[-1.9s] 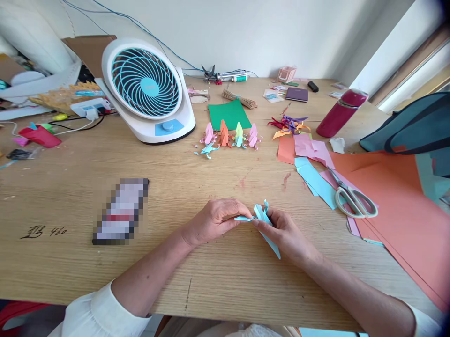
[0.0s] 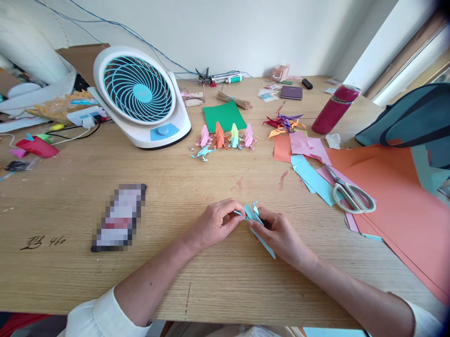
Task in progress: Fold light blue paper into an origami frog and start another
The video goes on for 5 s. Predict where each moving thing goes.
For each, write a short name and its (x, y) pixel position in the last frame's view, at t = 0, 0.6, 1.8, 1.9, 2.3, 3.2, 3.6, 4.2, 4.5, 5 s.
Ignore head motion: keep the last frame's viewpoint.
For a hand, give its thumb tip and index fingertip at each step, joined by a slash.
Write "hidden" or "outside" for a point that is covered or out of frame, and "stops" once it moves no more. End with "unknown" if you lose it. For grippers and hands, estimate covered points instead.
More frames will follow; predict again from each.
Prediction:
light blue origami frog: (257, 227) (256, 228) (257, 220) (257, 220) (257, 218) (257, 217) (256, 218) (258, 218) (258, 218) (266, 228)

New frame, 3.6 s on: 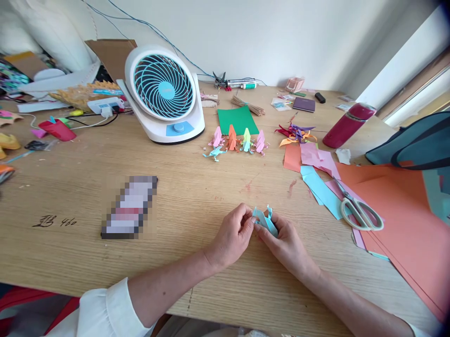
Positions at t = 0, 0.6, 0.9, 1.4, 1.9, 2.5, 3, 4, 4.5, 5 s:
light blue origami frog: (266, 222) (268, 222) (267, 222) (276, 233) (275, 233) (271, 224) (269, 226) (274, 228) (280, 236) (276, 232)
left hand: (255, 218)/(254, 225) (257, 217)/(252, 228) (252, 216)/(251, 225) (253, 220)/(262, 223) (255, 221)/(261, 222) (252, 218)/(259, 222) (253, 221)/(253, 224) (254, 222)/(253, 220) (256, 228)/(264, 230) (257, 224)/(256, 228)
right hand: (253, 225)/(259, 232) (254, 226)/(265, 236) (254, 226)/(264, 237) (259, 230)/(268, 238) (259, 230)/(267, 237) (256, 226)/(267, 235) (256, 225)/(267, 235) (256, 224)/(263, 229) (263, 225)/(268, 233) (259, 226)/(269, 233)

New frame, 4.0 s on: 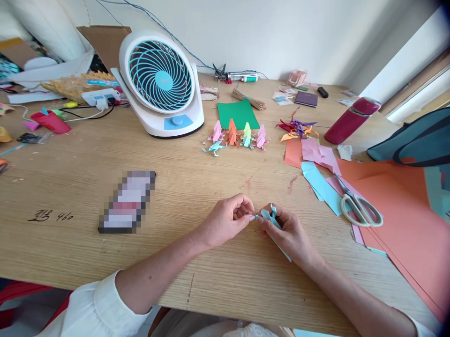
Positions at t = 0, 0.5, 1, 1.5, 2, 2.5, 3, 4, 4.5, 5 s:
light blue origami frog: (274, 224) (279, 232) (276, 228) (270, 224) (270, 224) (272, 229) (268, 232) (261, 217) (258, 214) (258, 212)
left hand: (253, 218)/(252, 216) (256, 223)/(264, 226) (257, 219)/(256, 223) (256, 216)/(249, 218) (266, 220)/(258, 217) (259, 217)/(260, 216) (257, 220)/(265, 218) (257, 208)/(251, 209) (260, 212)/(253, 216) (260, 213)/(255, 215)
right hand: (256, 220)/(262, 225) (263, 220)/(268, 228) (258, 221)/(269, 228) (256, 220)/(266, 227) (254, 225)/(260, 226) (258, 219)/(259, 221) (252, 227)/(255, 223) (260, 216)/(261, 206) (261, 215)/(262, 219) (262, 213)/(261, 218)

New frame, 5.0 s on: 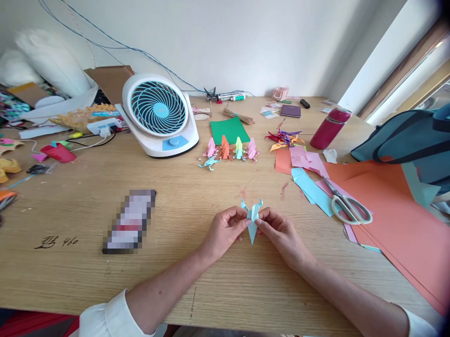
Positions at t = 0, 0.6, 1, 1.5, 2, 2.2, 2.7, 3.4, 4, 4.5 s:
light blue origami frog: (252, 220) (252, 219) (254, 216) (253, 212) (255, 220) (256, 217) (252, 222) (252, 224) (252, 221) (241, 214)
left hand: (254, 220)/(250, 223) (255, 221)/(250, 221) (259, 223)/(252, 228) (257, 220)/(256, 223) (261, 230)/(259, 230) (257, 221)/(255, 221) (255, 222)/(247, 214) (255, 224)/(247, 229) (254, 222)/(247, 225) (236, 214)/(239, 213)
right hand: (255, 220)/(256, 225) (256, 219)/(257, 224) (257, 216)/(258, 221) (258, 217)/(258, 222) (260, 220)/(258, 226) (261, 215)/(262, 221) (254, 221)/(255, 223) (254, 220)/(259, 226) (255, 221)/(256, 225) (342, 194)/(343, 195)

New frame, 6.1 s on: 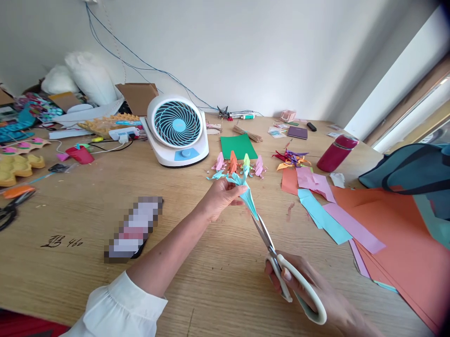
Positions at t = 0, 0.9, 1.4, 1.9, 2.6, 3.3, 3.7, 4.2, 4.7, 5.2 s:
light blue origami frog: (246, 195) (249, 196) (250, 195) (249, 195) (252, 198) (256, 202) stops
left hand: (252, 188)/(245, 189) (256, 191)/(247, 192) (255, 191)/(247, 192) (255, 190)/(248, 191) (259, 195)/(251, 197) (262, 200)/(254, 204) (263, 200)/(254, 205) stops
right hand: (278, 268)/(275, 283) (277, 269)/(280, 283) (278, 267)/(280, 282) (276, 267)/(285, 284) (276, 264)/(284, 283) stops

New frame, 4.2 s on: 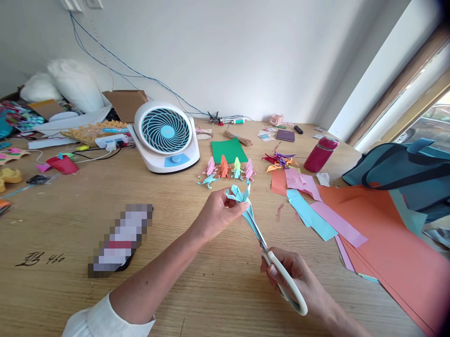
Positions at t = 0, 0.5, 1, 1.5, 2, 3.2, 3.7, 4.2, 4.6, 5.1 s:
light blue origami frog: (245, 205) (246, 205) (246, 204) (242, 203) (240, 202) (251, 243) (254, 246) stops
white-handled scissors: (273, 264) (273, 264) (273, 264) (273, 262) (285, 256) (305, 229) stops
left hand: (251, 203)/(242, 209) (251, 203)/(242, 208) (252, 204)/(243, 208) (249, 201)/(242, 205) (245, 196)/(238, 199) (257, 237)/(252, 241) (263, 242)/(257, 246) (265, 243)/(258, 246) (264, 245)/(256, 246) (262, 248)/(254, 251)
right hand: (264, 265)/(270, 280) (264, 266)/(270, 280) (264, 265)/(271, 280) (265, 264)/(271, 279) (274, 253)/(272, 263) (264, 254)/(256, 250) (269, 256)/(257, 252) (270, 255)/(260, 252) (263, 246)/(265, 250) (263, 242)/(268, 242)

